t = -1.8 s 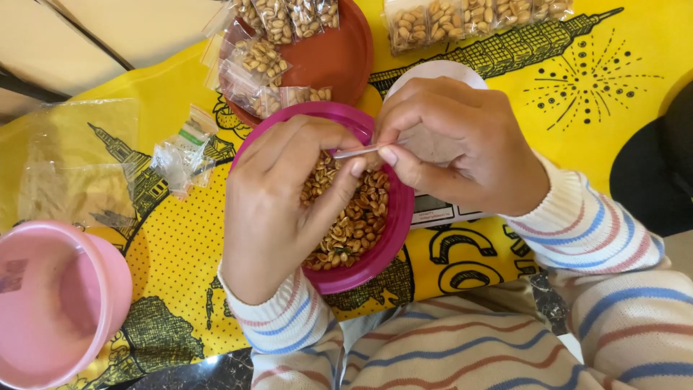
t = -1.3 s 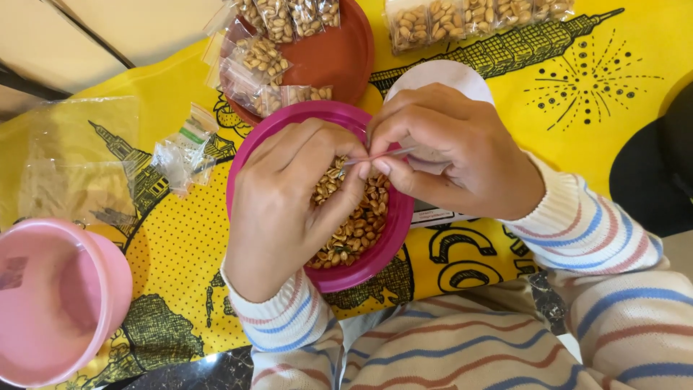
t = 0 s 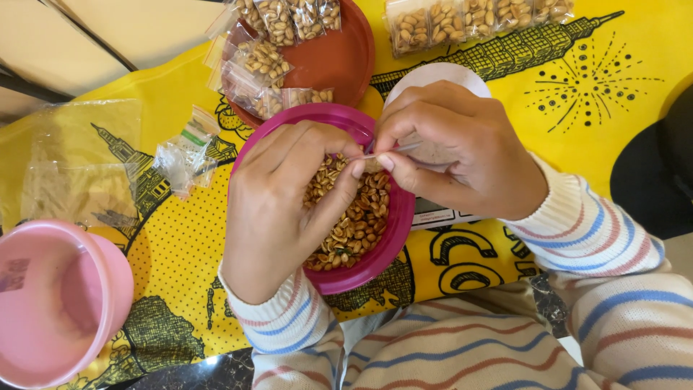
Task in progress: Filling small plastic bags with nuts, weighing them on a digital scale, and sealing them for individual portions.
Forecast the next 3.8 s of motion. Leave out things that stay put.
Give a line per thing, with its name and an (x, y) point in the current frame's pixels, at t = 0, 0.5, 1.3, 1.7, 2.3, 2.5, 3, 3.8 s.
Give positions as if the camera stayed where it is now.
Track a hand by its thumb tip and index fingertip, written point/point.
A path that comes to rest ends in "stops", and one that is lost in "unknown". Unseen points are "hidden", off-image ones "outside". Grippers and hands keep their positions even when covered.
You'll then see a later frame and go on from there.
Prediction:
small zip bag of peanuts: (376, 160) (376, 166) (376, 168) (373, 158) (374, 134) (370, 133) (401, 89) hidden
left hand: (359, 157)/(353, 155) (364, 161)/(358, 160) (364, 164)/(356, 162) (350, 154)/(342, 147) (381, 175)/(340, 100) (381, 175)/(339, 95) (376, 174)/(318, 77) (353, 156)/(327, 89)
right hand: (383, 154)/(382, 152) (376, 161)/(381, 157) (373, 160)/(376, 160) (383, 163)/(372, 140) (384, 158)/(362, 112) (379, 161)/(357, 118) (402, 111)/(386, 70) outside

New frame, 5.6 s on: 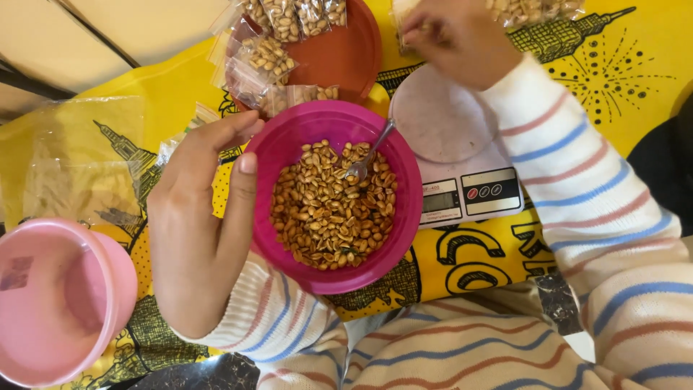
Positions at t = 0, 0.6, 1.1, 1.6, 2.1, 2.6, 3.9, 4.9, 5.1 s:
small zip bag of peanuts: (314, 94) (299, 94) (311, 82) (394, 63) (477, 83) (461, 109) (454, 111) stops
left hand: (247, 154)/(252, 120) (257, 171)/(261, 133) (266, 174)/(266, 134) (276, 172)/(275, 134) (284, 172)/(281, 135) (288, 172)/(283, 137) stops
right hand: (394, 41)/(393, 43) (303, 103)/(305, 106) (314, 88)/(309, 76) (398, 60)/(395, 37) (474, 78)/(487, 47) (455, 97)/(461, 75) (519, 53)/(508, 59) (514, 55)/(506, 61) (512, 57)/(505, 60)

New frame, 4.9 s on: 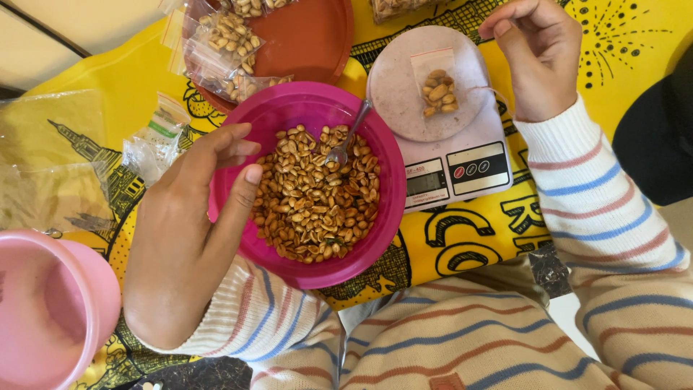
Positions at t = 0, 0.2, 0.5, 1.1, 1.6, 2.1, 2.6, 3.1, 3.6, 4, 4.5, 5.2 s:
small zip bag of peanuts: (436, 85) (436, 85) (436, 85) (436, 84) (437, 90) (439, 102) (440, 105) (436, 107) (423, 81) (324, 129) (295, 144) (310, 141)
left hand: (254, 171)/(247, 131) (255, 171)/(248, 131) (256, 171)/(249, 131) (257, 171)/(250, 131) (258, 170)/(252, 132) (257, 170)/(250, 131) (257, 170)/(252, 131) (260, 170)/(254, 131) (303, 189)/(288, 131) (380, 162)/(298, 64) (331, 151)/(260, 49) (334, 154)/(295, 58)
right hand: (500, 18)/(491, 24) (498, 20)/(490, 24) (460, 54)/(457, 32) (442, 70)/(440, 46) (445, 68)/(443, 54) (451, 71)/(448, 68) (439, 83)/(447, 71) (440, 81)/(448, 78) (430, 76)/(446, 74) (320, 124)/(342, 117) (332, 118)/(303, 124) (340, 126)/(334, 118)

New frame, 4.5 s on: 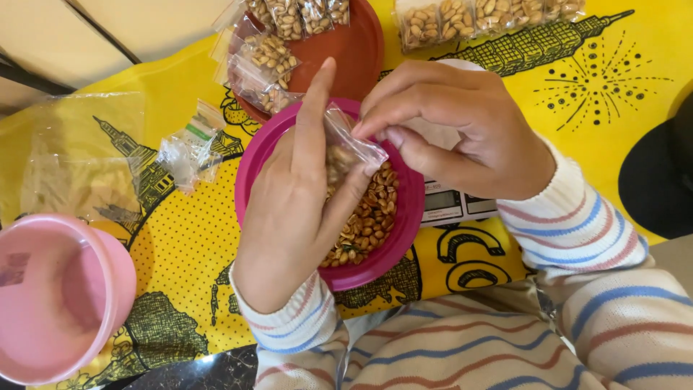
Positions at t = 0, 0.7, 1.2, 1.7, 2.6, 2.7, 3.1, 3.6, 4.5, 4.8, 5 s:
small zip bag of peanuts: (349, 152) (360, 150) (365, 153) (360, 151) (332, 159) (332, 159) (333, 161) (337, 162) (350, 169) stops
small metal spoon: hidden hidden hidden hidden (364, 143) (362, 144) (381, 102) (463, 89) (406, 112) (403, 107) (399, 109)
left hand: (371, 162)/(327, 72) (372, 166)/(353, 81) (398, 179)/(357, 76) (391, 174)/(362, 103) (355, 178)/(337, 120) (356, 179)/(337, 122) (357, 181)/(335, 125) (360, 179)/(339, 128) (376, 186)/(358, 127) stops
right hand: (384, 131)/(359, 135) (391, 139)/(384, 132) (382, 136)/(389, 142) (385, 128)/(394, 136) (367, 143)/(371, 137) (357, 150)/(361, 140) (408, 69)/(395, 69) (548, 43)/(530, 36) (458, 68)/(436, 67) (461, 51)/(436, 51) (453, 54)/(428, 57)

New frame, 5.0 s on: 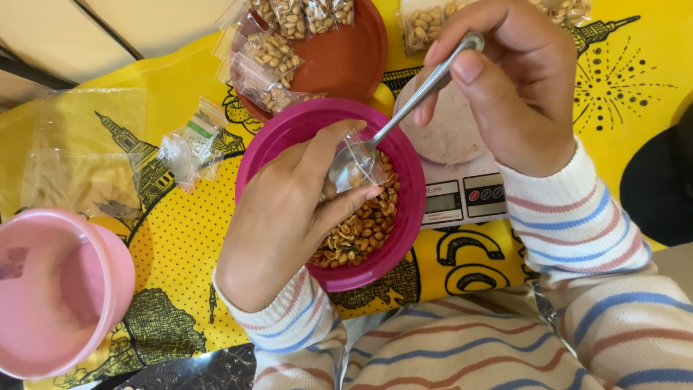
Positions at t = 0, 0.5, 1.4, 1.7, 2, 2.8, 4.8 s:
small zip bag of peanuts: (350, 170) (352, 169) (305, 162) (314, 158) (331, 154) (469, 95) (453, 115)
small metal spoon: (403, 112) (400, 112) (378, 136) (382, 146) (378, 152) (385, 152) (385, 152)
left hand: (378, 188)/(358, 125) (378, 190)/(361, 126) (337, 182)/(310, 124) (351, 186)/(318, 107) (345, 184)/(319, 97) (360, 186)/(338, 112) (358, 187)/(341, 120)
right hand: (459, 58)/(433, 59) (456, 54)/(431, 59) (382, 123)/(375, 118) (385, 141)/(382, 134) (391, 130)/(397, 117) (474, 71)/(474, 63) unknown

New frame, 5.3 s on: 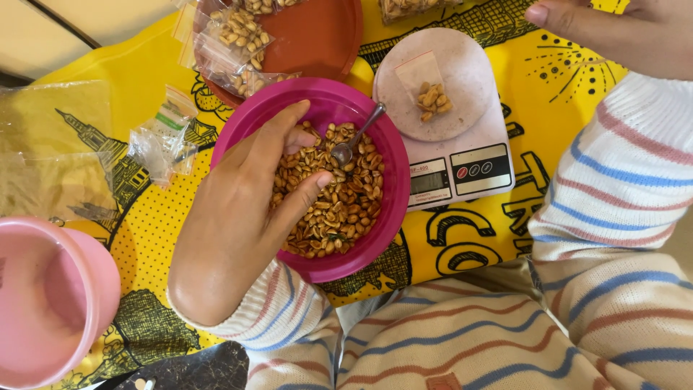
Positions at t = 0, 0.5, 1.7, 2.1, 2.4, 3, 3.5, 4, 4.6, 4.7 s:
small zip bag of peanuts: (426, 89) (426, 89) (431, 97) (426, 77) (406, 71) (359, 146) (357, 145) (351, 153) (338, 157) (337, 157)
left hand: (328, 176)/(305, 103) (329, 177)/(306, 105) (328, 180)/(306, 108) (330, 180)/(306, 108) (334, 174)/(308, 103) (365, 172)/(355, 124) (364, 161)/(350, 128) (355, 150)/(345, 136) (342, 143)/(338, 133) (343, 141)/(340, 129)

